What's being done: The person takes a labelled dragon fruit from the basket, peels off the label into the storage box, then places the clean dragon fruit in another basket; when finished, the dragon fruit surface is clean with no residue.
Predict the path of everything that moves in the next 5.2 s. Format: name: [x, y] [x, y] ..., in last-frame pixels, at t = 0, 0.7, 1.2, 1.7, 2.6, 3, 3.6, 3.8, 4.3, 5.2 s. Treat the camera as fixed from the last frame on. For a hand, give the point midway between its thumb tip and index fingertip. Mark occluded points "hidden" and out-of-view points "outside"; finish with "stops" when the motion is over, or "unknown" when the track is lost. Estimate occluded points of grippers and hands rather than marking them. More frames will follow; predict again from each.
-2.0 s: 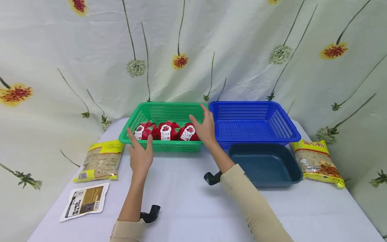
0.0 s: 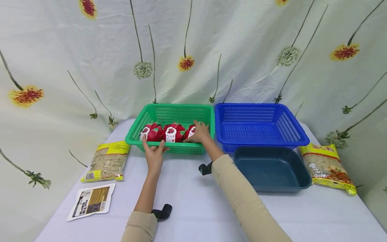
red dragon fruit: [194, 133] [193, 132] [193, 131] [193, 120] [203, 184] [197, 187] [199, 187] [198, 179] [195, 181] [191, 180]
white and red fruit label: [191, 133] [191, 132] [191, 131] [196, 118] [216, 182] [208, 182] [211, 182] [209, 178] [202, 180] [199, 182]
left hand: [146, 137] [146, 137] [146, 137] [146, 137] [146, 136] [146, 136] [147, 136] [146, 137] [146, 136] [185, 174]
right hand: [182, 129] [181, 130] [181, 129] [181, 115] [196, 182] [189, 183] [194, 181] [194, 177] [188, 180] [193, 177]

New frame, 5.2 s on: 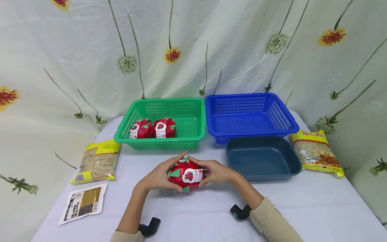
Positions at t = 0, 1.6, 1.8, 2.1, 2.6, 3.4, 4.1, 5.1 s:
white and red fruit label: [192, 176] [194, 174] [200, 177] [246, 145] [249, 160] [244, 160] stops
right hand: [186, 171] [195, 169] [206, 165] [247, 140] [241, 150] [235, 155] [237, 160] [278, 119]

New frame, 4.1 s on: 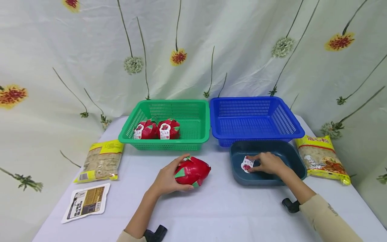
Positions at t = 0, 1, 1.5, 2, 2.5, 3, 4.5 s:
red dragon fruit: [192, 171] [191, 173] [219, 133] [252, 102] [247, 120] [257, 121] [267, 123]
left hand: [184, 169] [179, 169] [202, 130] [241, 100] [236, 116] [247, 117] [121, 119]
right hand: [240, 164] [283, 124] stops

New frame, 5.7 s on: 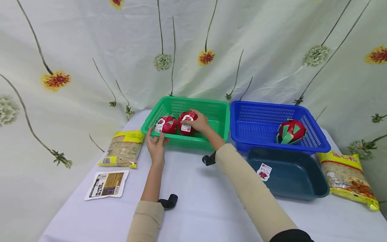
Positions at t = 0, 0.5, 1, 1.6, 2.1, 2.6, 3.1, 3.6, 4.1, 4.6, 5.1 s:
red dragon fruit: [187, 124] [207, 135] [213, 188] [209, 172] [208, 170] [205, 169] stops
white and red fruit label: [187, 124] [209, 143] [217, 195] [214, 178] [214, 175] [215, 172] [213, 172] [213, 172] [210, 168] [211, 168] [212, 170]
left hand: [150, 129] [151, 129] [150, 129] [150, 129] [150, 129] [150, 129] [157, 129] [198, 167] [196, 165] [196, 164] [199, 167]
right hand: [178, 115] [196, 130] [201, 183] [202, 167] [210, 165] [208, 165] [206, 166] [207, 166] [211, 159] [209, 162] [211, 164]

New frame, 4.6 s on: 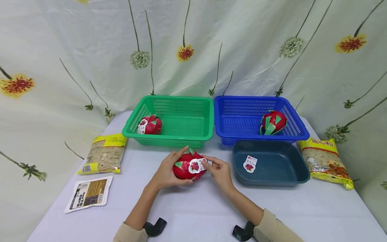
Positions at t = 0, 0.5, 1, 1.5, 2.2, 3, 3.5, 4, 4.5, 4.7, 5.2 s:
red dragon fruit: [189, 165] [190, 167] [190, 167] [192, 168] [192, 168] [191, 168] [192, 167] [193, 172] [223, 122] [245, 94] [254, 113]
white and red fruit label: [197, 165] [199, 167] [209, 163] [268, 165] [262, 165] stops
left hand: [182, 164] [186, 166] [185, 166] [185, 166] [185, 165] [185, 166] [185, 164] [182, 168] [207, 121] [230, 96] [243, 109]
right hand: [195, 160] [197, 161] [213, 157] [259, 155] [252, 162] [252, 164] [257, 156] [288, 123] [286, 128] stops

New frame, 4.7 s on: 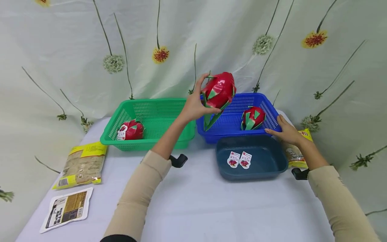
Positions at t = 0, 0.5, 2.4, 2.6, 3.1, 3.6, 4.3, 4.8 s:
red dragon fruit: [219, 91] [233, 110] [230, 117] stops
left hand: [207, 95] [223, 107] [102, 125] [106, 137] [109, 140] stops
right hand: [264, 122] [263, 122] [253, 123] [216, 110] [132, 104] [117, 126] [121, 126] [118, 128]

